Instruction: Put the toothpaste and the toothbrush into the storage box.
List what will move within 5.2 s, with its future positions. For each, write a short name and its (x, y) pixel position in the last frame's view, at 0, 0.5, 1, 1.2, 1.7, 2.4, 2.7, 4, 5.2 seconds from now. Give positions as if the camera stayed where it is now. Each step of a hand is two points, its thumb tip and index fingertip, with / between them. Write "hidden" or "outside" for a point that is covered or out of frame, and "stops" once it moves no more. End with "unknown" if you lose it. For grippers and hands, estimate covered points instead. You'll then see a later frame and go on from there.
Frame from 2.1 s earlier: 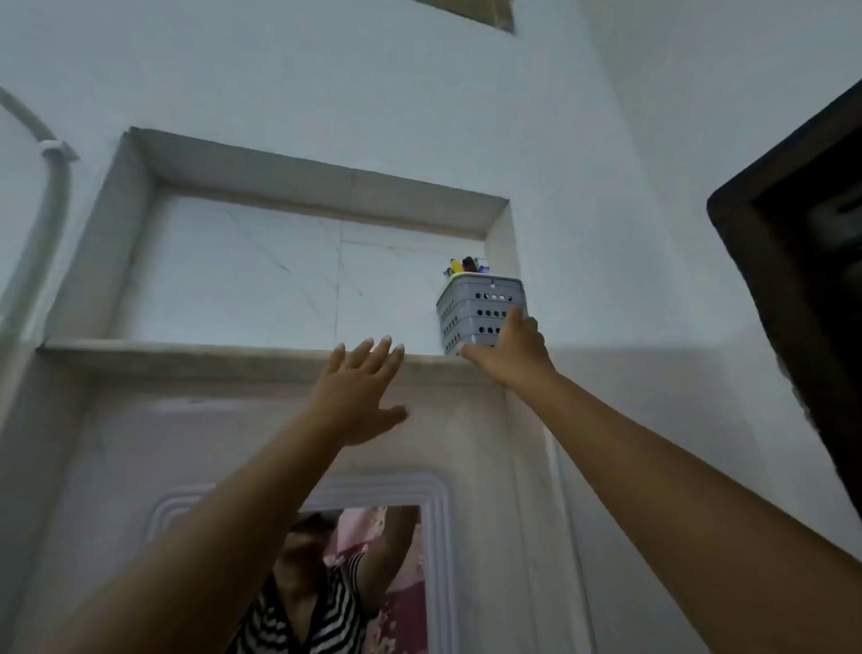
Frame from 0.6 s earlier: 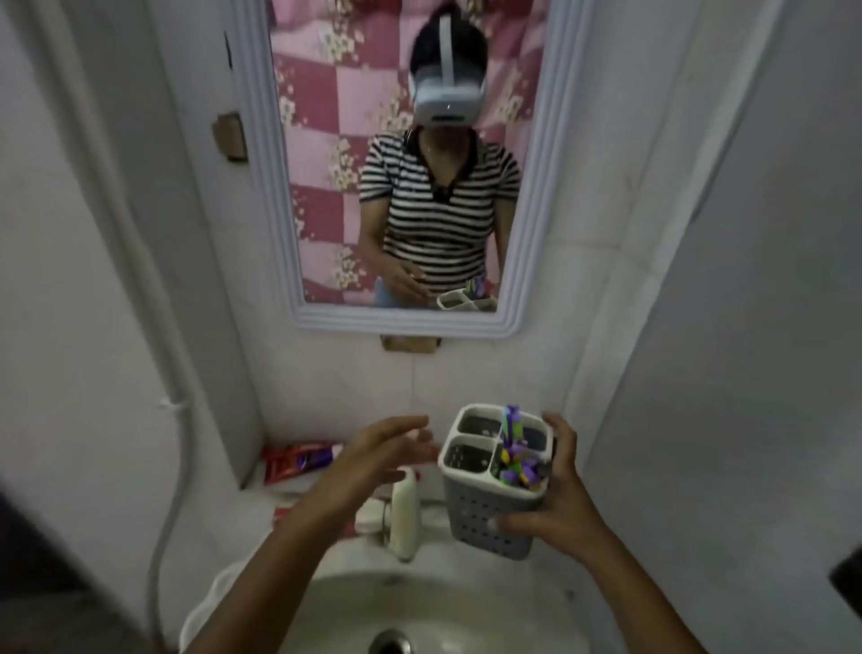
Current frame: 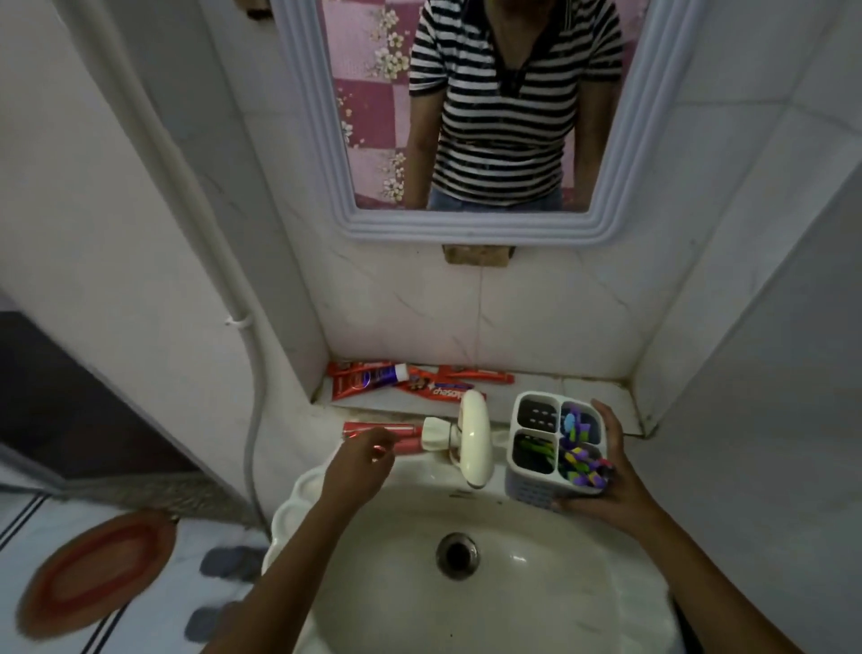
red and purple toothpaste tube with white cap: (370, 379) (385, 369) (419, 322) (516, 339) (558, 396) (534, 393) (533, 394) hidden hidden
large red Closeup toothpaste tube: (436, 390) (436, 390) (436, 390) (436, 390) (436, 390) (436, 390) (451, 392) hidden (525, 403)
left hand: (391, 453)/(398, 440) (376, 389)/(377, 370) (418, 350)/(415, 326) (502, 361)/(518, 335) (548, 389)/(571, 389) (424, 380)/(430, 364) (442, 400)/(456, 371) (557, 375)/(555, 386) (473, 387)/(470, 374)
right hand: (566, 519)/(590, 409) (564, 510)/(586, 410) (564, 507)/(591, 411) (564, 508)/(589, 410) (559, 503)/(591, 405) (556, 510)/(580, 409) (559, 507)/(583, 408) (554, 502)/(588, 398) (553, 503)/(585, 410)

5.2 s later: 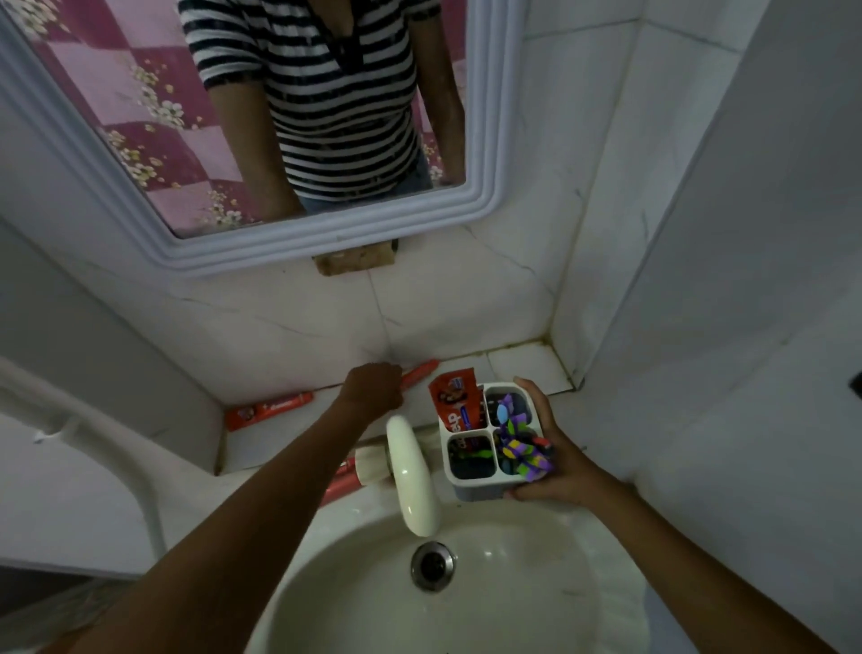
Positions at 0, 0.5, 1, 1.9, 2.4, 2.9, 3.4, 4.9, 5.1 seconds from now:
small red toothpaste tube: (415, 375) (453, 318) hidden hidden hidden hidden hidden hidden hidden
small red toothpaste tube: (312, 485) (312, 485) (314, 479) (318, 472) (508, 350) hidden hidden hidden hidden
left hand: (398, 394)/(393, 379) (450, 316)/(444, 302) (495, 360)/(483, 353) (309, 460)/(307, 448) (490, 318)/(479, 299) (518, 360)/(510, 339) (331, 509)/(326, 485) (279, 409)/(288, 399) (257, 425)/(269, 402)
right hand: (510, 497)/(516, 389) (509, 498)/(513, 386) (503, 497)/(507, 386) (512, 495)/(514, 384) (512, 493)/(515, 386) (511, 494)/(516, 387) (511, 503)/(509, 391) (494, 514)/(506, 388) (496, 509)/(505, 389)

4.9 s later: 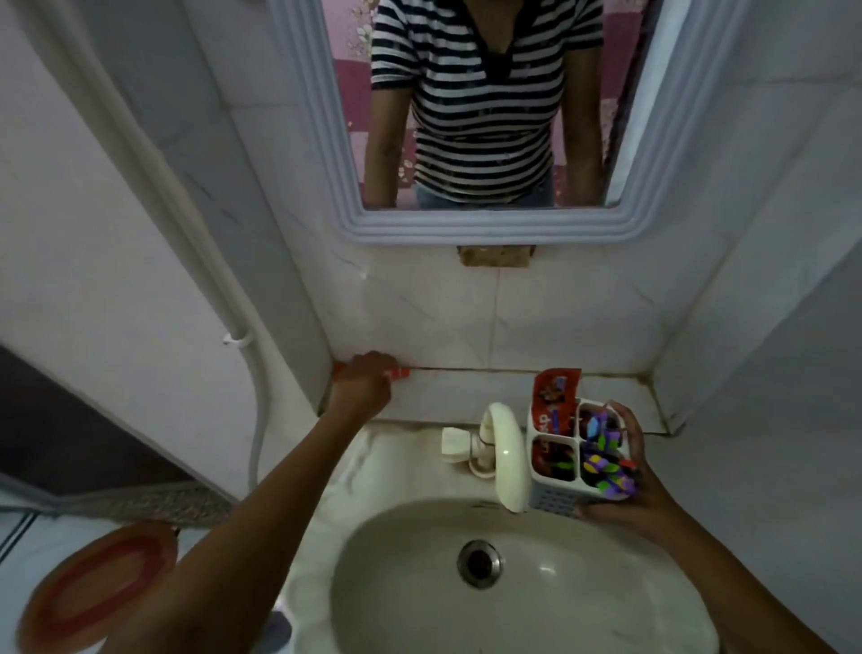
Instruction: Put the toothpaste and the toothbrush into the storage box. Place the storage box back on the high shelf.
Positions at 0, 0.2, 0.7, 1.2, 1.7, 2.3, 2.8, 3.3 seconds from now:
gray perforated storage box: (576, 457) (575, 456) (575, 458) (572, 463) (600, 466) hidden hidden hidden
large red Closeup toothpaste tube: (555, 401) (556, 401) (553, 400) (557, 385) (608, 378) hidden hidden hidden
small red toothpaste tube: (377, 372) (379, 373) (448, 334) (558, 452) (580, 435) hidden hidden hidden
left hand: (390, 372)/(396, 367) (362, 383)/(374, 367) (445, 350)/(445, 325) (557, 442)/(563, 424) (556, 395)/(545, 391) unknown
right hand: (574, 519)/(605, 408) (572, 518)/(605, 408) (581, 514)/(611, 410) (583, 509)/(612, 409) (589, 511)/(653, 419) unknown

